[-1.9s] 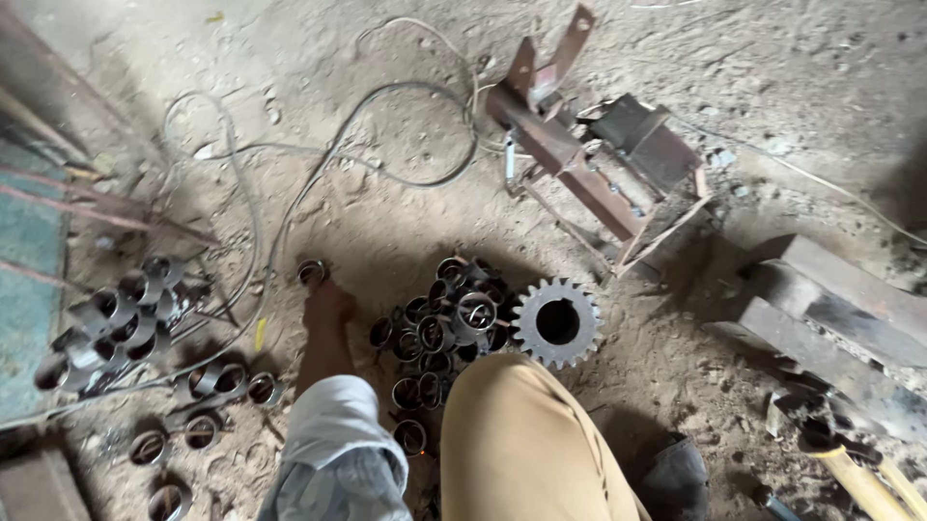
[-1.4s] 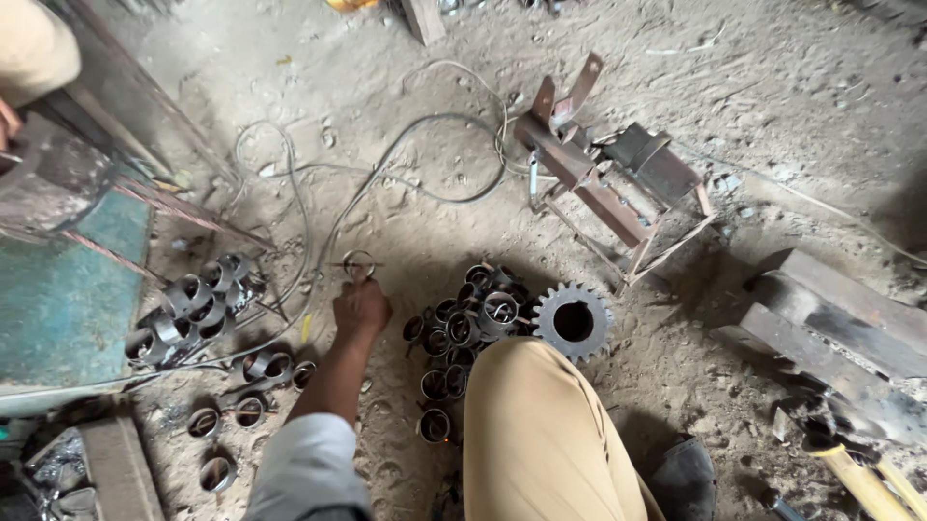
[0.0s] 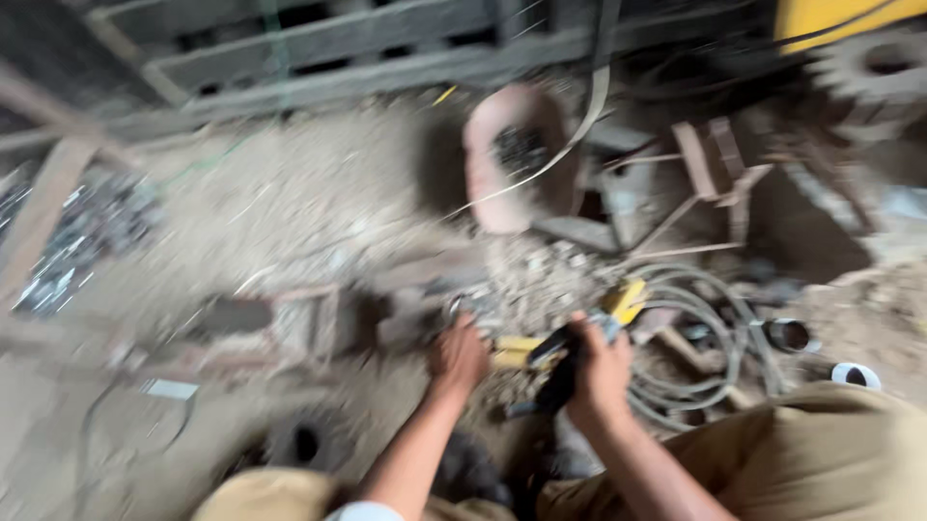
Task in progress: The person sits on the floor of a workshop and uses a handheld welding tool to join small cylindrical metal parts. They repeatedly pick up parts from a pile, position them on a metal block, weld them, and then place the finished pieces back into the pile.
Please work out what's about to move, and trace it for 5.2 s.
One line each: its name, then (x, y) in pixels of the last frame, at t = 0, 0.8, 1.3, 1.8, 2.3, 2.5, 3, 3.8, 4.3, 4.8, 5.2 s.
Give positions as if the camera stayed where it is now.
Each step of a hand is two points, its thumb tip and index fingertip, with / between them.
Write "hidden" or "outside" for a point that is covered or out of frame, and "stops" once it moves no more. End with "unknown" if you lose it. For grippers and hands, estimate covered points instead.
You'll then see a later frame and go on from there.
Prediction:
metal ring with cross pin: (462, 308) (473, 309) stops
left hand: (476, 347)/(462, 332) (467, 333)/(458, 305) (457, 321)/(456, 315) (457, 314)/(457, 309) (452, 313)/(456, 299) (429, 318)/(435, 294) (465, 317)/(462, 303) (461, 317)/(462, 307) (461, 316)/(459, 299) (461, 321)/(457, 308) (458, 317)/(458, 311)

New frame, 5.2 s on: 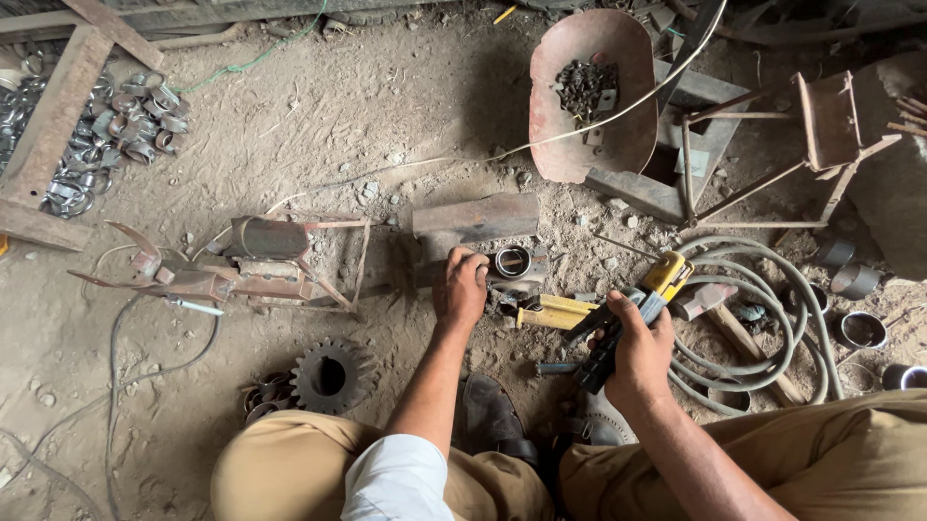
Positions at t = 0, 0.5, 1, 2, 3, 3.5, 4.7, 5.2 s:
yellow and black welding electrode holder: (642, 308) (638, 308) (637, 307) (590, 303) (591, 306) (595, 306) (588, 315) (587, 315)
left hand: (488, 266)/(489, 260) (487, 264)/(488, 257) (487, 263)/(487, 257) (502, 270)/(506, 252) (499, 274)/(507, 257) (495, 281)/(501, 260) (486, 286)/(490, 282) (493, 282)/(497, 258)
right hand: (614, 297)/(628, 301) (612, 295)/(627, 300) (609, 296)/(626, 301) (563, 314)/(579, 306) (570, 318)/(581, 309) (569, 316)/(583, 306) (563, 323)/(572, 320) (564, 325)/(576, 314)

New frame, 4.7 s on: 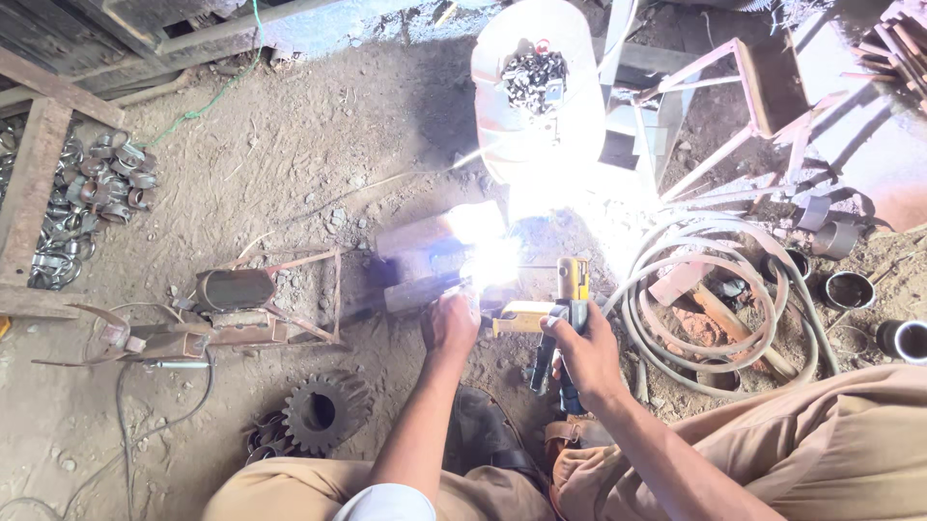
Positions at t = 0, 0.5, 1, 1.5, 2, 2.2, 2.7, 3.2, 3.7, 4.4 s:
yellow and black welding electrode holder: (571, 310) (571, 309) (570, 313) (569, 312) (579, 301) (581, 300) stops
left hand: (471, 293)/(475, 288) (476, 288)/(477, 264) (478, 293)/(476, 288) (474, 286)/(478, 276) (480, 285)/(477, 262) (477, 289)/(475, 268) (480, 285)/(477, 270) (481, 278)/(477, 275) (451, 287)/(455, 269) (472, 288)/(470, 282)
right hand: (547, 322)/(557, 316) (548, 323)/(561, 309) (549, 322)/(557, 315) (548, 326)/(558, 313) (553, 313)/(565, 302) stops

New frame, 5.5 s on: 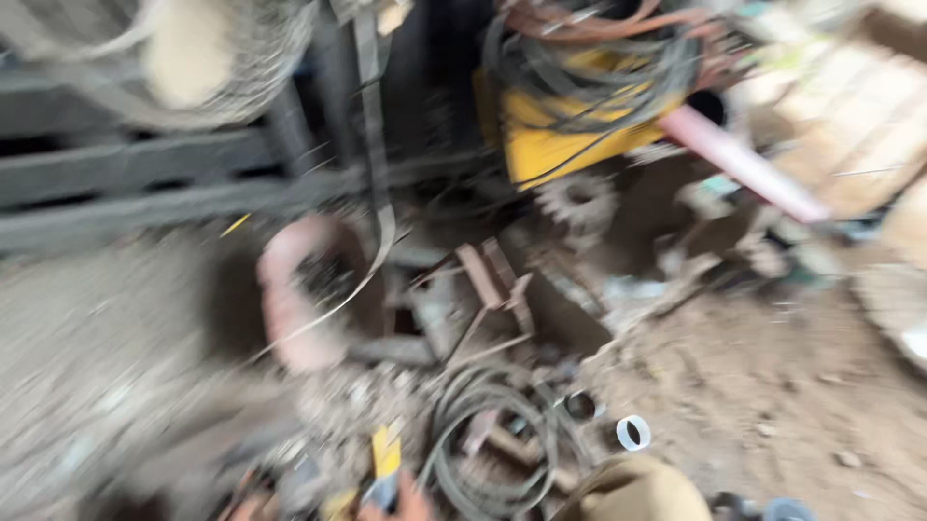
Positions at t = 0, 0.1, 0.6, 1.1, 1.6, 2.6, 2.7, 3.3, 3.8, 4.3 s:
yellow and black welding electrode holder: (384, 475) (396, 472) (406, 469) (401, 472) (395, 480) (397, 477) (398, 474) (395, 475) (402, 470) (397, 477)
left hand: (268, 492)/(268, 478) (269, 507)/(271, 492) (288, 487)/(285, 491) (286, 493)/(292, 475) (289, 498)/(294, 478) outside/(291, 484) outside/(289, 484) outside/(287, 475) (284, 519)/(289, 470) outside/(295, 485)
right hand: (373, 453)/(389, 434) (370, 488)/(380, 475) (381, 497)/(391, 483) (378, 503)/(391, 489) (372, 511)/(383, 492) (374, 502)/(385, 489) (376, 504)/(386, 488) (375, 504)/(385, 492) (381, 493)/(388, 479) (381, 504)/(388, 493)

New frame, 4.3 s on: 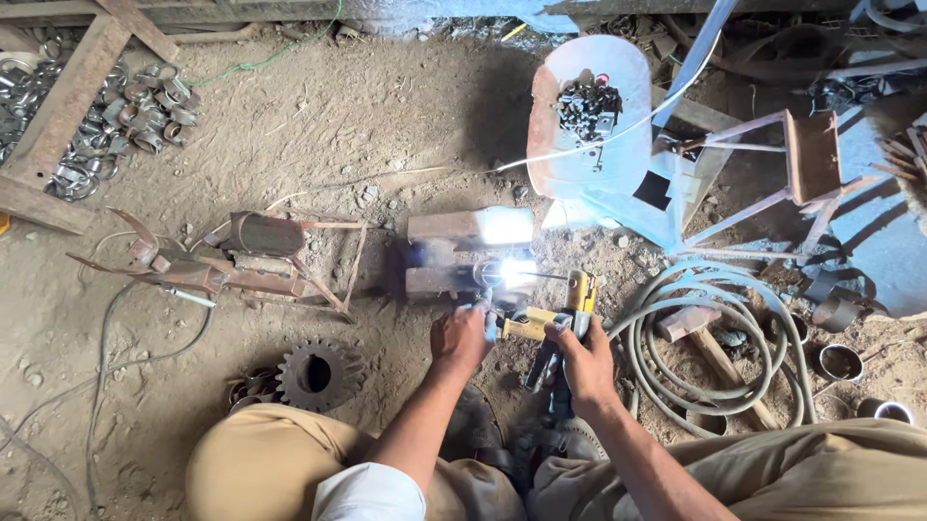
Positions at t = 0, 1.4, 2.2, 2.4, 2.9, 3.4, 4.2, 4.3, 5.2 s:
metal ring with cross pin: (490, 272) (488, 271) (488, 274) (487, 274) (489, 272) (486, 272) (493, 268) (489, 257) (522, 210)
yellow and black welding electrode holder: (577, 317) (589, 314) (576, 320) (575, 317) (595, 314) (595, 317) (597, 313) (600, 309) (603, 305)
left hand: (491, 312)/(490, 281) (495, 309)/(493, 270) (490, 315)/(487, 291) (493, 322)/(484, 322) (500, 309)/(496, 271) (496, 293)/(492, 274) (488, 277)/(493, 275) (486, 270)/(491, 268) (495, 252)/(493, 246)
right hand: (556, 329)/(562, 325) (564, 321)/(572, 318) (552, 327)/(562, 324) (552, 325)/(561, 322) (572, 320)/(581, 321) (564, 322)/(576, 322) (570, 317)/(581, 315) (573, 316)/(584, 314) (576, 304)/(588, 306)

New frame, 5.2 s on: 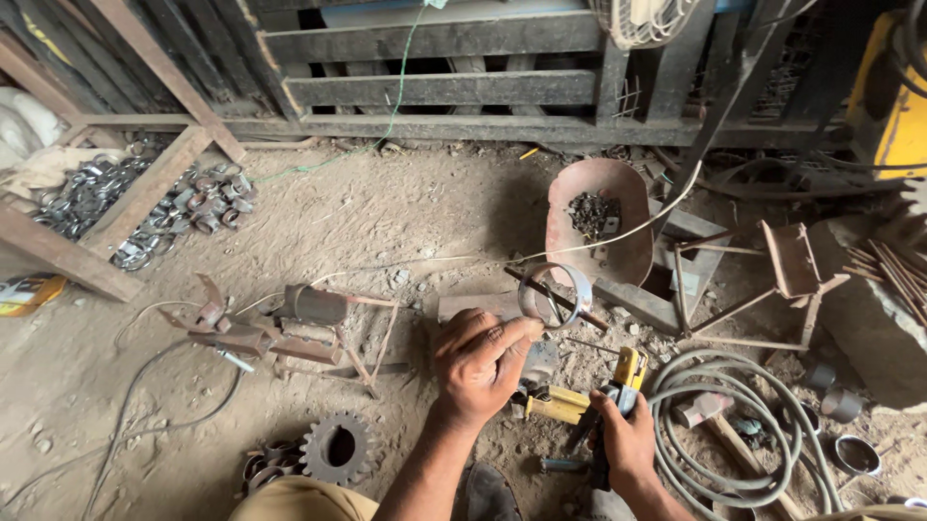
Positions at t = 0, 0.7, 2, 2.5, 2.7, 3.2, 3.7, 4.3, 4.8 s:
metal ring with cross pin: (553, 294) (206, 499) hidden hidden hidden hidden hidden hidden hidden
metal ring with cross pin: hidden outside outside hidden hidden hidden (255, 396) (524, 354) (517, 351)
yellow and black welding electrode holder: (620, 394) (656, 401) hidden hidden (719, 405) (671, 401) (654, 401) (667, 398) (649, 401)
left hand: (529, 329)/(528, 323) (207, 518)/(208, 510) outside outside outside outside (245, 423)/(253, 401) (500, 390)/(516, 388) (506, 375)/(514, 372)
right hand: (593, 391)/(605, 395) (638, 368)/(646, 367) unknown

